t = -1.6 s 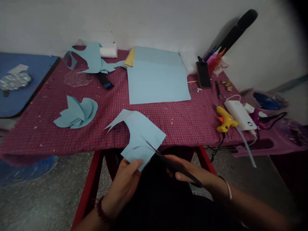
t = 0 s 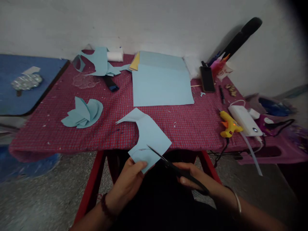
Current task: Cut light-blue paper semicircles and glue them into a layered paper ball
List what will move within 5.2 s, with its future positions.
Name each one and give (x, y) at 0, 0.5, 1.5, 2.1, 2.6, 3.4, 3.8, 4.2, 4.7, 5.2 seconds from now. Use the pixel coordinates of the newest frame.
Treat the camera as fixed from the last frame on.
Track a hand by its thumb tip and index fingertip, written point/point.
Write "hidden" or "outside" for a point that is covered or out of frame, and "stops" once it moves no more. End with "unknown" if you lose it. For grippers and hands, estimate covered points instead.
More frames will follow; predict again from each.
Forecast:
black-handled scissors: (176, 169) (178, 172) (178, 174) (178, 177) (179, 178) (174, 171) (174, 170) (172, 170) (167, 175) (168, 174)
irregular light-blue paper piece: (150, 132) (155, 135) (167, 141) stops
light-blue quarter-circle paper template: (145, 158) (148, 161) (152, 166) (152, 171) (151, 174) (151, 181) stops
left hand: (149, 161)/(147, 146) (149, 166)/(150, 155) (155, 173)/(157, 161) (150, 179)/(156, 167) (148, 182)/(152, 173) (147, 186)/(154, 178) (148, 186)/(157, 177) (147, 186)/(155, 177) stops
right hand: (180, 182)/(166, 169) (186, 187)/(170, 172) (182, 188)/(166, 175) (183, 192)/(168, 177) (186, 193)/(170, 176) (184, 183)/(169, 175) (183, 181)/(167, 171) (182, 180)/(168, 172) (174, 189)/(159, 173) (174, 186)/(159, 172)

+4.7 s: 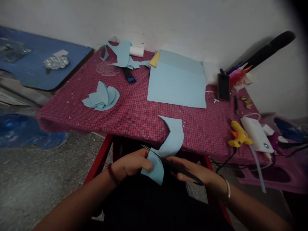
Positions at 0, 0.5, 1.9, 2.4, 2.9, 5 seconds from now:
black-handled scissors: (172, 166) (174, 165) (199, 130) (210, 130) (231, 120) (231, 120)
irregular light-blue paper piece: (175, 137) (175, 137) (173, 136) (171, 138) (163, 146) (175, 140)
light-blue paper semicircle: hidden hidden hidden (148, 136) (144, 136) (133, 133)
light-blue quarter-circle paper template: (155, 170) (155, 170) (158, 155) (158, 149) (156, 142) (181, 161)
left hand: (151, 172)/(157, 168) (151, 172)/(157, 168) (157, 161)/(158, 156) (156, 150)/(155, 145) (146, 140)/(150, 141) (140, 126)/(136, 123)
right hand: (177, 180)/(162, 165) (177, 177)/(163, 164) (199, 140)/(198, 124) (216, 135)/(210, 129) (161, 142)/(159, 141) (198, 165)/(194, 165)

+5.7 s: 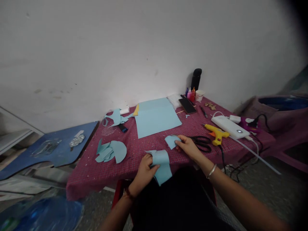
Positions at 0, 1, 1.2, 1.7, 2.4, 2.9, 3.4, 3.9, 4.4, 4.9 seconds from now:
irregular light-blue paper piece: (162, 165) (117, 116) (118, 120) stops
light-blue quarter-circle paper template: (172, 141) (184, 124) (171, 139) (172, 146) (172, 142) (172, 142) (171, 142) (181, 139) (196, 127) (196, 127)
light-blue rectangular paper sheet: (157, 121) (157, 121) (157, 121) (158, 118) (157, 119) (155, 119) (154, 123) (154, 126) (156, 138) (155, 135)
left hand: (159, 164)/(159, 162) (126, 116)/(125, 116) (147, 133)/(153, 127) (155, 128)/(156, 129) (154, 127)/(154, 129) (154, 127)/(154, 128) (156, 128)/(153, 131) (150, 140)/(153, 139) (154, 155)/(157, 161) (134, 155)/(134, 158)
right hand: (175, 141)/(176, 142) (184, 124)/(184, 126) (173, 134)/(174, 138) (176, 142)/(176, 144) (180, 129)/(177, 126) (172, 119)/(171, 118) (174, 141)/(168, 133) (180, 134)/(180, 136) (188, 154)/(178, 140) (180, 137)/(182, 139)

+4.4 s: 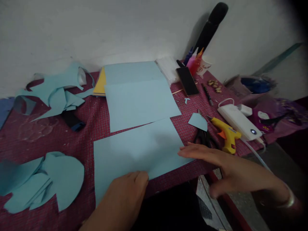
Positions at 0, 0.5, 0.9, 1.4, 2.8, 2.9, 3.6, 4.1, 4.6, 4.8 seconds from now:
light-blue quarter-circle paper template: (198, 121) (198, 121) (198, 121) (198, 121) (198, 121) (198, 121) (198, 121) (194, 117) (173, 143) (171, 144)
light-blue rectangular paper sheet: (142, 156) (141, 154) (142, 153) (143, 153) (143, 152) (145, 150) (138, 152) stops
left hand: (138, 182)/(144, 190) (98, 189)/(100, 187) (100, 177)/(101, 177) (102, 172)/(102, 175) (178, 187)/(170, 156) (177, 184)/(171, 156) unknown
right hand: (203, 189)/(181, 155) (180, 145)/(182, 146) (177, 145)/(177, 135) (176, 142)/(177, 132) (177, 139)/(176, 126) (173, 151)/(169, 134) (196, 136)/(189, 129) (200, 122)/(192, 119) (191, 139)/(176, 130) (197, 154)/(186, 147)

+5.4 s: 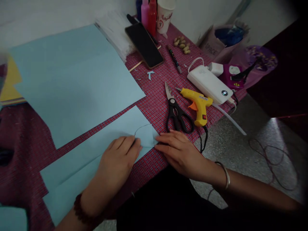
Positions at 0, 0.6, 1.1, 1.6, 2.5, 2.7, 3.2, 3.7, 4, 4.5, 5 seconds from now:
light-blue quarter-circle paper template: (145, 136) (145, 139) (146, 139) (145, 138) (145, 140) (144, 140) (144, 139) (143, 139) (144, 139) (73, 110) (79, 115)
left hand: (139, 148)/(141, 142) (138, 151)/(139, 156) (137, 148)/(141, 148) (140, 154)/(145, 151) (140, 161)/(146, 152) (141, 164)/(146, 152) (139, 161)/(145, 151) (138, 158)/(145, 150) (139, 157)/(144, 151) (72, 134)/(71, 121) (130, 166)/(135, 154)
right hand: (165, 152)/(155, 148) (165, 152)/(152, 143) (164, 151)/(155, 147) (165, 152)/(157, 148) (167, 151)/(157, 146) (167, 151)/(154, 148) (170, 149)/(160, 147) (170, 149)/(160, 148) (170, 149)/(160, 148) (168, 150)/(158, 149) (167, 151)/(153, 146)

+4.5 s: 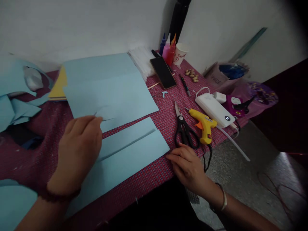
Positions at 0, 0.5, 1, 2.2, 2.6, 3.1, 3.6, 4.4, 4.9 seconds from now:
light-blue quarter-circle paper template: (103, 112) (105, 117) (105, 117) (105, 117) (105, 117) (105, 117) (105, 117) (105, 117) (114, 116)
light-blue rectangular paper sheet: (115, 162) (112, 163) (125, 172) (120, 191) (122, 179) (112, 188) (108, 187) (111, 187) (113, 184)
left hand: (102, 130)/(103, 120) (138, 170)/(144, 160) (144, 191)/(149, 182) unknown
right hand: (175, 161)/(165, 158) (173, 162)/(161, 155) (173, 186)/(161, 180) (156, 176)/(154, 170) (177, 167)/(173, 153) (158, 189)/(150, 165) (150, 190)/(136, 174) (154, 198)/(138, 196) (152, 197)/(139, 192)

